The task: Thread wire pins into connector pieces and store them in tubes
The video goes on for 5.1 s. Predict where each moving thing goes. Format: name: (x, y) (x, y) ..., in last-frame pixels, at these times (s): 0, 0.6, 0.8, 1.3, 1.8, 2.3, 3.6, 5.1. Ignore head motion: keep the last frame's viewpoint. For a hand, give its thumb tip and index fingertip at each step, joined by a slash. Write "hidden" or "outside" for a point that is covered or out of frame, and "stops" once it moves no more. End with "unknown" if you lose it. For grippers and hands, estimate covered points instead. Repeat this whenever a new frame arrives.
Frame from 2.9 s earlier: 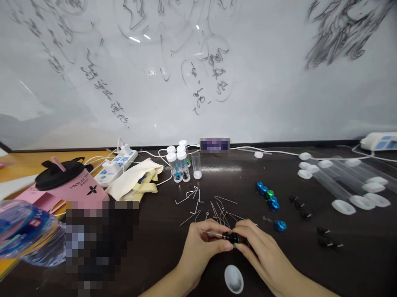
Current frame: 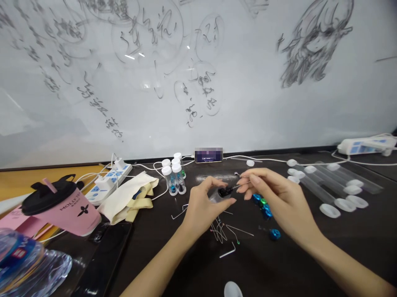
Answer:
black connector with wire pin: (225, 191) (211, 194) (209, 201) (203, 222) (198, 243) (202, 249) (205, 252) hidden
clear plastic tube: (215, 196) (204, 193) (209, 199) (215, 229) (209, 231) (212, 238) (202, 234) (207, 237)
left hand: (236, 201)/(227, 188) (232, 199)/(225, 184) (236, 203)/(232, 189) (239, 242)/(230, 221) (218, 258)/(211, 240) (221, 263)/(211, 254) (200, 230)/(211, 227) (212, 246)/(211, 232)
right hand: (252, 178)/(242, 178) (246, 196)/(225, 191) (241, 201)/(223, 199) (241, 246)/(227, 256) (224, 231)/(211, 236) (224, 237)/(212, 244) (245, 192)/(239, 189) (244, 221)/(241, 227)

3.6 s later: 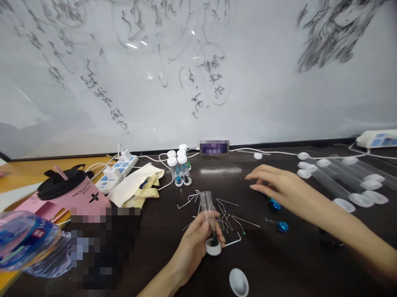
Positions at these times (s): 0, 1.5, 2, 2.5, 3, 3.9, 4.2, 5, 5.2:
black connector with wire pin: (212, 240) hidden hidden hidden (212, 232) hidden hidden (211, 236) (205, 233)
clear plastic tube: (210, 223) (215, 226) (208, 222) (212, 223) (212, 226) (211, 225) (211, 225) (204, 220) (202, 217)
L-shaped metal hex key: (233, 242) (233, 242) (233, 242) (233, 242) (233, 244) (236, 231) stops
left hand: (207, 219)/(218, 216) (219, 235)/(218, 222) (209, 225)/(214, 219) (218, 231)/(215, 218) (197, 220)/(205, 209) (221, 240)/(217, 224) (222, 238)/(215, 222) (203, 218)/(211, 207) (200, 216)/(207, 200)
right hand: (254, 184)/(247, 181) (251, 212)/(247, 218) (252, 219)/(243, 213) (256, 228)/(241, 218) (245, 231)/(235, 235) (286, 190)/(281, 189) (334, 195)/(337, 189) unknown

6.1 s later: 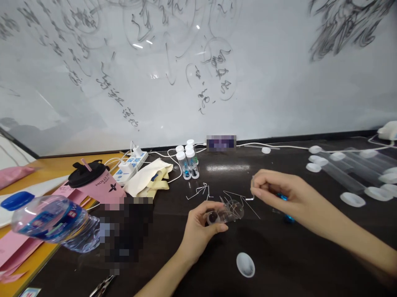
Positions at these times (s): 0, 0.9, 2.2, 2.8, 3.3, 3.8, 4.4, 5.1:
clear plastic tube: (225, 214) (206, 198) (190, 192) (197, 197) (210, 208) (223, 212) (228, 218) (230, 219)
white tube cap: (352, 200) (352, 200) (352, 200) (352, 200) (329, 185) (250, 195) (240, 208) (238, 208)
left hand: (231, 229)/(224, 206) (206, 200)/(207, 187) (193, 193)/(190, 184) (200, 198)/(197, 189) (213, 207)/(207, 185) (228, 224)/(222, 195) (233, 230)/(230, 202) (235, 234)/(238, 221)
right hand: (252, 190)/(259, 200) (252, 200)/(252, 204) (260, 195)/(259, 195) unknown

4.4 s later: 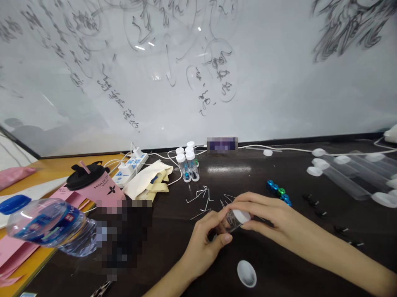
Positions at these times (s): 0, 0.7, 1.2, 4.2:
white tube cap: (241, 216) (239, 216) (231, 220) (202, 150)
left hand: (234, 237)/(231, 206) (235, 242)/(239, 227) (237, 244)/(237, 222) (227, 168)/(222, 159)
right hand: (243, 223)/(227, 213) (251, 227)/(223, 215) (240, 231)/(218, 214) unknown

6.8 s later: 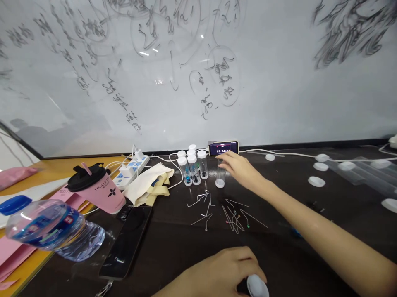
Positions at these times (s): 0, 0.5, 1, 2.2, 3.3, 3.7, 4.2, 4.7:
round blue connector: hidden hidden hidden (250, 242) (247, 241) (243, 237) stops
left hand: outside/(273, 287) outside/(272, 283) outside/(269, 287) (254, 252)/(248, 235) (255, 248)/(251, 238) (203, 203)/(208, 205) (201, 211)/(203, 216) (201, 207)/(208, 212)
right hand: (222, 163)/(216, 158) (258, 170)/(255, 168) (288, 200)/(284, 201) (267, 217)/(262, 223) (253, 233)/(258, 250) (245, 228)/(248, 240) (268, 229)/(256, 224) (265, 217)/(262, 223)

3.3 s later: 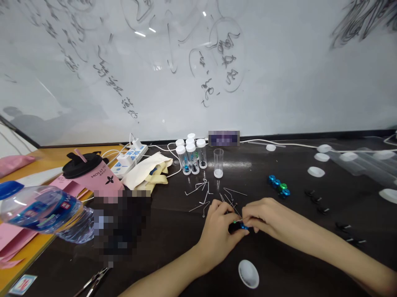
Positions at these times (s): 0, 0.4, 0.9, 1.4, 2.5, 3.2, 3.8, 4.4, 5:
L-shaped metal hex key: hidden hidden hidden (211, 186) (254, 214) (253, 214) (251, 218) (257, 208) (258, 204)
thin wire pin: hidden hidden hidden hidden hidden hidden hidden (225, 205) (219, 194)
left hand: (251, 233)/(248, 224) (202, 190)/(207, 193) (199, 199)/(201, 203) (199, 194)/(206, 199) (244, 232)/(235, 209) (248, 232)/(238, 211) (223, 208)/(227, 205) (222, 205)/(225, 208) (214, 189)/(213, 193)
right hand: (250, 219)/(255, 234) (243, 214)/(245, 226) (265, 215)/(253, 211) (265, 204)/(260, 210) (261, 209)/(265, 217) (260, 211)/(257, 209) (257, 216)/(252, 214) (261, 208)/(257, 215) (263, 206)/(255, 208)

